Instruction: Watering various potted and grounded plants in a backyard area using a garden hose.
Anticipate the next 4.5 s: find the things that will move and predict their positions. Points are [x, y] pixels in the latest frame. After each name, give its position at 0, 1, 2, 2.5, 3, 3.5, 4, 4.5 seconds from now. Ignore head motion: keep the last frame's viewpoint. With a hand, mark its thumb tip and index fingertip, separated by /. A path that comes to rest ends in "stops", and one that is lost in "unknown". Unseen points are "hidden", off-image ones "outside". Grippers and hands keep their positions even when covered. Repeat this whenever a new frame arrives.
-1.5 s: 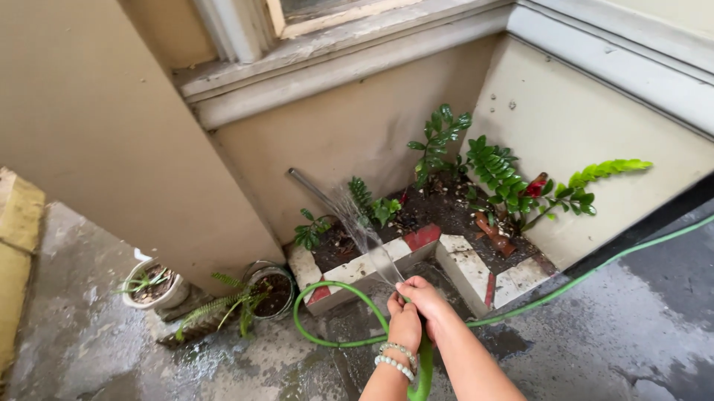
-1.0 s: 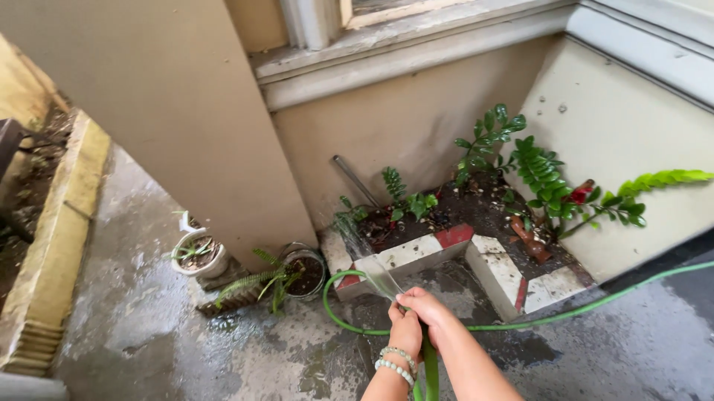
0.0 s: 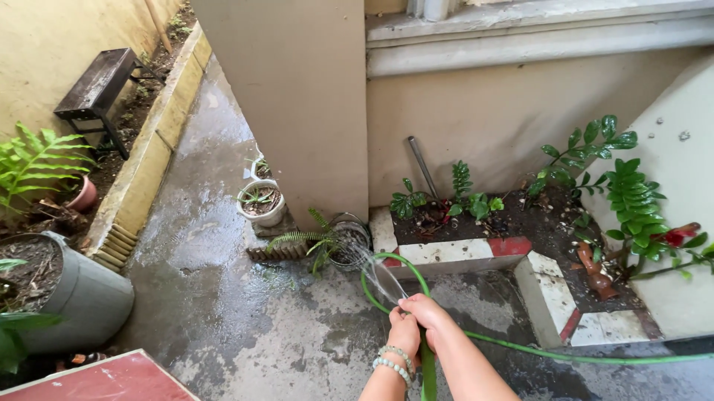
green garden hose: [428, 362] [422, 359] [458, 374] [495, 400] outside outside outside outside
left hand: [410, 314]/[401, 305] [403, 307]/[396, 298] [451, 316]/[445, 304] [510, 344]/[505, 328] [578, 393]/[575, 370] outside/[694, 394] outside outside
right hand: [400, 299]/[400, 304] [394, 292]/[393, 299] [446, 298]/[445, 304] [510, 322]/[509, 329] [589, 370]/[587, 376] [712, 394]/[710, 398] outside outside

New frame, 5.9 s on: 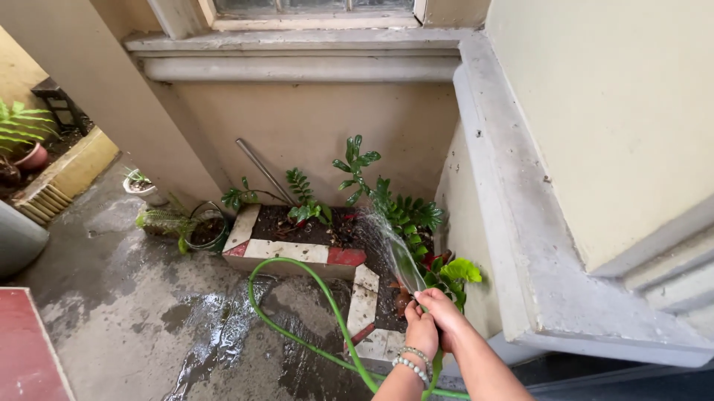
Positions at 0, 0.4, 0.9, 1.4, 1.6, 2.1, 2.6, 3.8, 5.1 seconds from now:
green garden hose: [436, 365] [411, 347] [360, 334] [412, 389] outside outside outside outside outside
left hand: [427, 314]/[415, 297] [400, 299]/[390, 284] [412, 296]/[394, 288] [450, 335]/[423, 330] [458, 346]/[431, 339] [528, 391]/[500, 376] outside outside outside
right hand: [416, 292]/[417, 298] [388, 280]/[389, 287] [403, 277]/[403, 283] [437, 310]/[438, 316] [443, 321]/[441, 327] [520, 383]/[518, 391] outside outside outside

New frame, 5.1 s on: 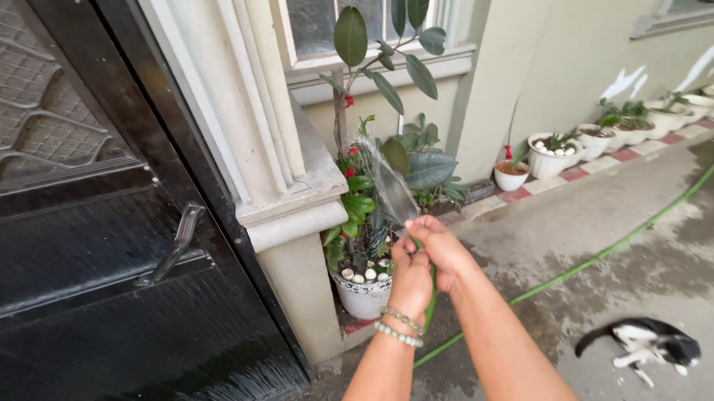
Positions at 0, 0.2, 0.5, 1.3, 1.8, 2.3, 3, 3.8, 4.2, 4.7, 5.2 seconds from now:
green garden hose: [431, 303] [434, 270] [430, 230] [439, 184] [421, 226] [421, 220] [435, 253] [456, 254] [442, 267] [447, 275] [449, 291]
left hand: [424, 251]/[417, 236] [424, 219]/[418, 206] [420, 176]/[414, 166] [441, 119]/[433, 107] [417, 161]/[409, 145] [415, 157]/[405, 139] [430, 189]/[419, 170] [460, 186]/[452, 168] [440, 199]/[430, 177] [451, 211]/[445, 188] [444, 226]/[433, 205]
right hand: [407, 224]/[412, 229] [407, 191]/[411, 199] [407, 149]/[412, 155] [436, 89]/[438, 98] [408, 137]/[411, 144] [403, 132]/[406, 140] [417, 167]/[420, 174] [451, 164]/[455, 170] [428, 177]/[431, 184] [442, 187]/[445, 194] [432, 207]/[434, 213]

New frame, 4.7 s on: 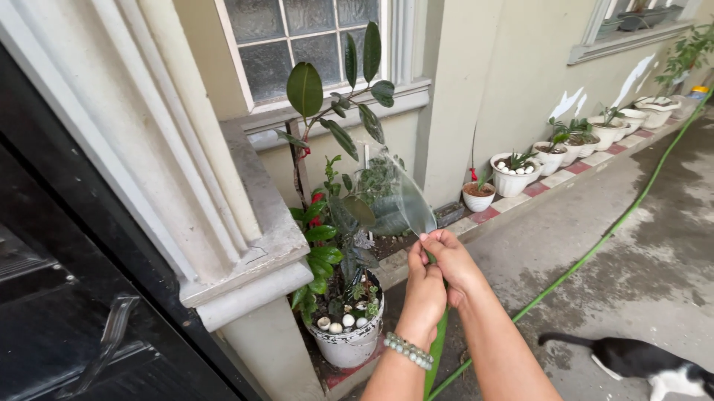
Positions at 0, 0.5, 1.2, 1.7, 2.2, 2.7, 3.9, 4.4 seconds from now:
green garden hose: [438, 340] [442, 358] [432, 379] [438, 390] [439, 400] outside outside outside
left hand: [436, 266]/[426, 238] [430, 284]/[415, 257] [419, 304]/[405, 278] [426, 314]/[415, 290] [427, 326]/[413, 302] [399, 346]/[390, 322] [382, 371]/[367, 357] [387, 388]/[384, 373]
right hand: [423, 237]/[426, 244] [414, 258]/[416, 264] [404, 278]/[405, 285] [409, 289]/[414, 294] [411, 297]/[416, 304] [383, 321]/[386, 326] [365, 355]/[369, 357] [369, 373]/[372, 374]

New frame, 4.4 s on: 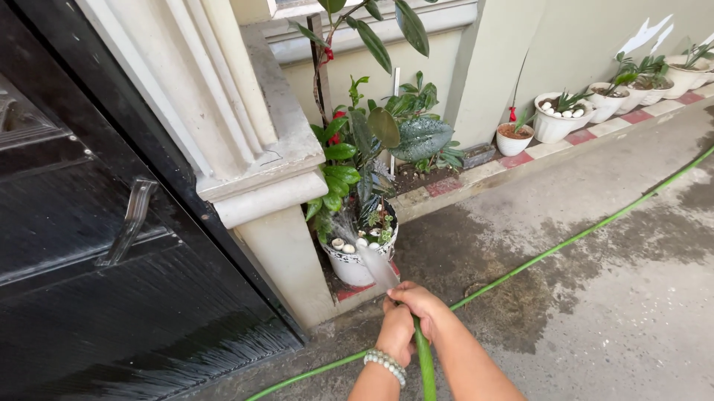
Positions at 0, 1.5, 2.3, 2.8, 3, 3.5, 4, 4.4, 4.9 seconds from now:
left hand: [405, 304]/[403, 291] [405, 305]/[385, 303] [401, 308]/[412, 305] [397, 303]/[410, 305] [395, 304]/[407, 304] [396, 304]/[408, 304] [399, 304]/[410, 304] stops
right hand: [388, 290]/[391, 291] [405, 287]/[401, 289] [401, 292]/[398, 294] [397, 288]/[395, 291] [396, 286]/[393, 289] [397, 287]/[393, 289] [400, 287]/[397, 290] stops

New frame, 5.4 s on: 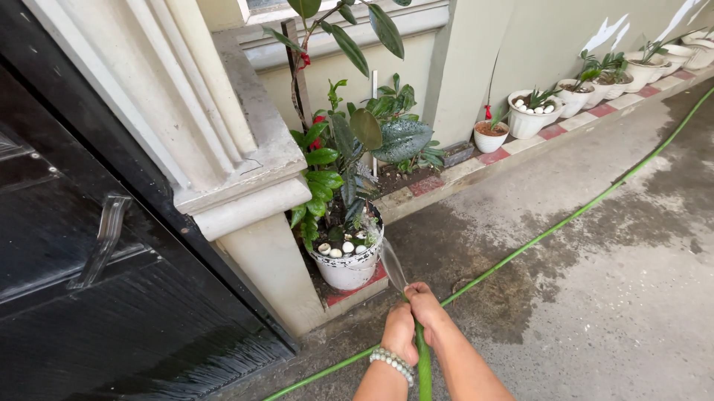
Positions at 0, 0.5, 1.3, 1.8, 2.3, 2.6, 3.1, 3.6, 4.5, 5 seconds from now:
green garden hose: [424, 359] [425, 360] [386, 349] [381, 337] [424, 319] [453, 312] [493, 275] [524, 226] [483, 183] [443, 152]
left hand: [406, 302]/[419, 303] [407, 308]/[416, 314] [365, 300]/[371, 308] [364, 289]/[376, 290] [409, 276]/[416, 281] [435, 272]/[440, 278] [477, 238]/[483, 243] [515, 195]/[519, 192] [471, 160]/[475, 153] [425, 135]/[422, 136]
right hand: [406, 286]/[404, 288] [405, 293]/[402, 296] [360, 287]/[358, 290] [363, 275]/[358, 276] [410, 261]/[406, 266] [436, 257]/[431, 260] [480, 223]/[477, 227] [512, 190]/[507, 193] [466, 157]/[463, 160] [419, 131]/[418, 133]

